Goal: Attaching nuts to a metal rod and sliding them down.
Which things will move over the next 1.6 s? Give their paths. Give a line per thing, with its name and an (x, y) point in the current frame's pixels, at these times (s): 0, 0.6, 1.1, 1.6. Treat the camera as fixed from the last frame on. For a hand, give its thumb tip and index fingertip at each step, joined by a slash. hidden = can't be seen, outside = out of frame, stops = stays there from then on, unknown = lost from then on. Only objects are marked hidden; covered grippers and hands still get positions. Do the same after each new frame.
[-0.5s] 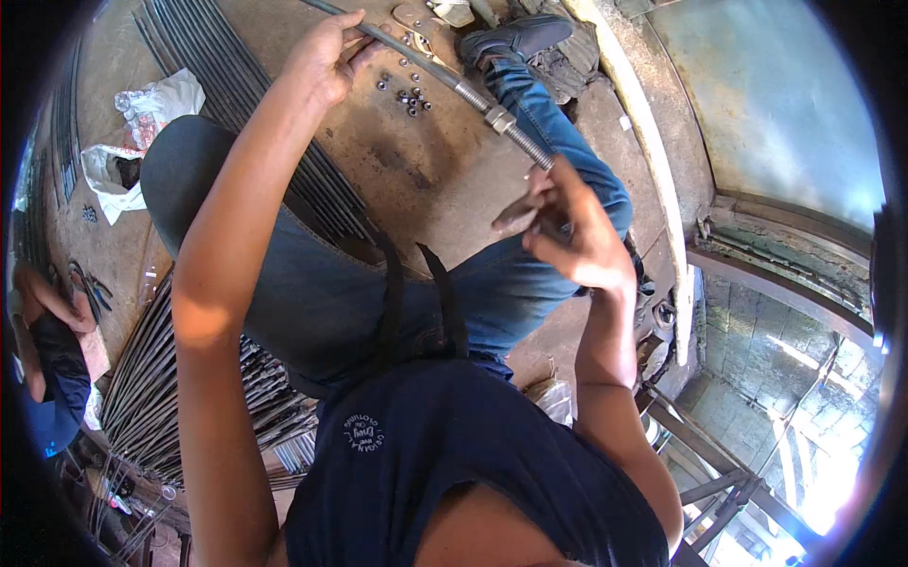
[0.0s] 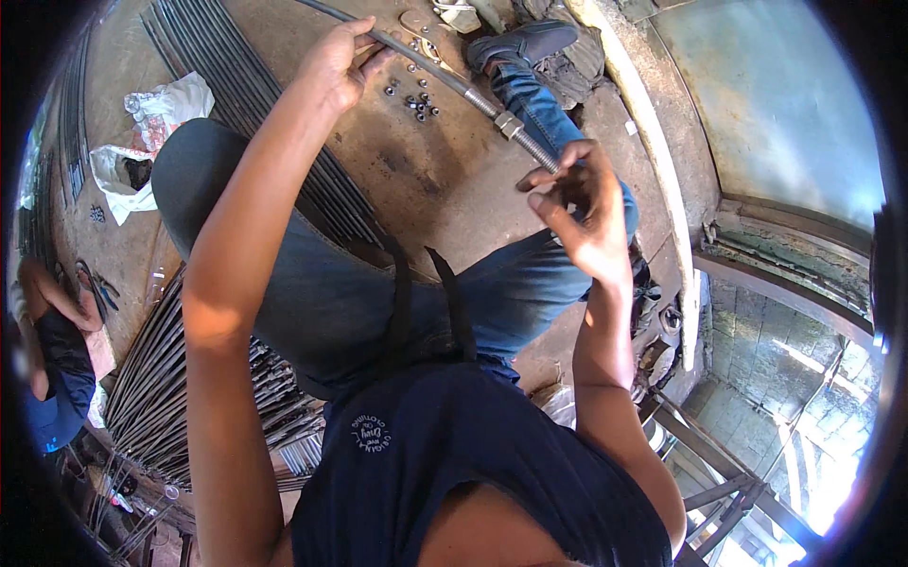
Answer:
long dark metal rod with threaded end and nut: (393, 44) (375, 33) (374, 39) (369, 26)
left hand: (373, 20)/(368, 29) (379, 21)/(380, 31) (384, 34)/(384, 42) (407, 36)/(400, 50)
right hand: (530, 203)/(559, 164) (502, 137)/(522, 132) (497, 134)/(530, 107) (474, 102)/(489, 103)

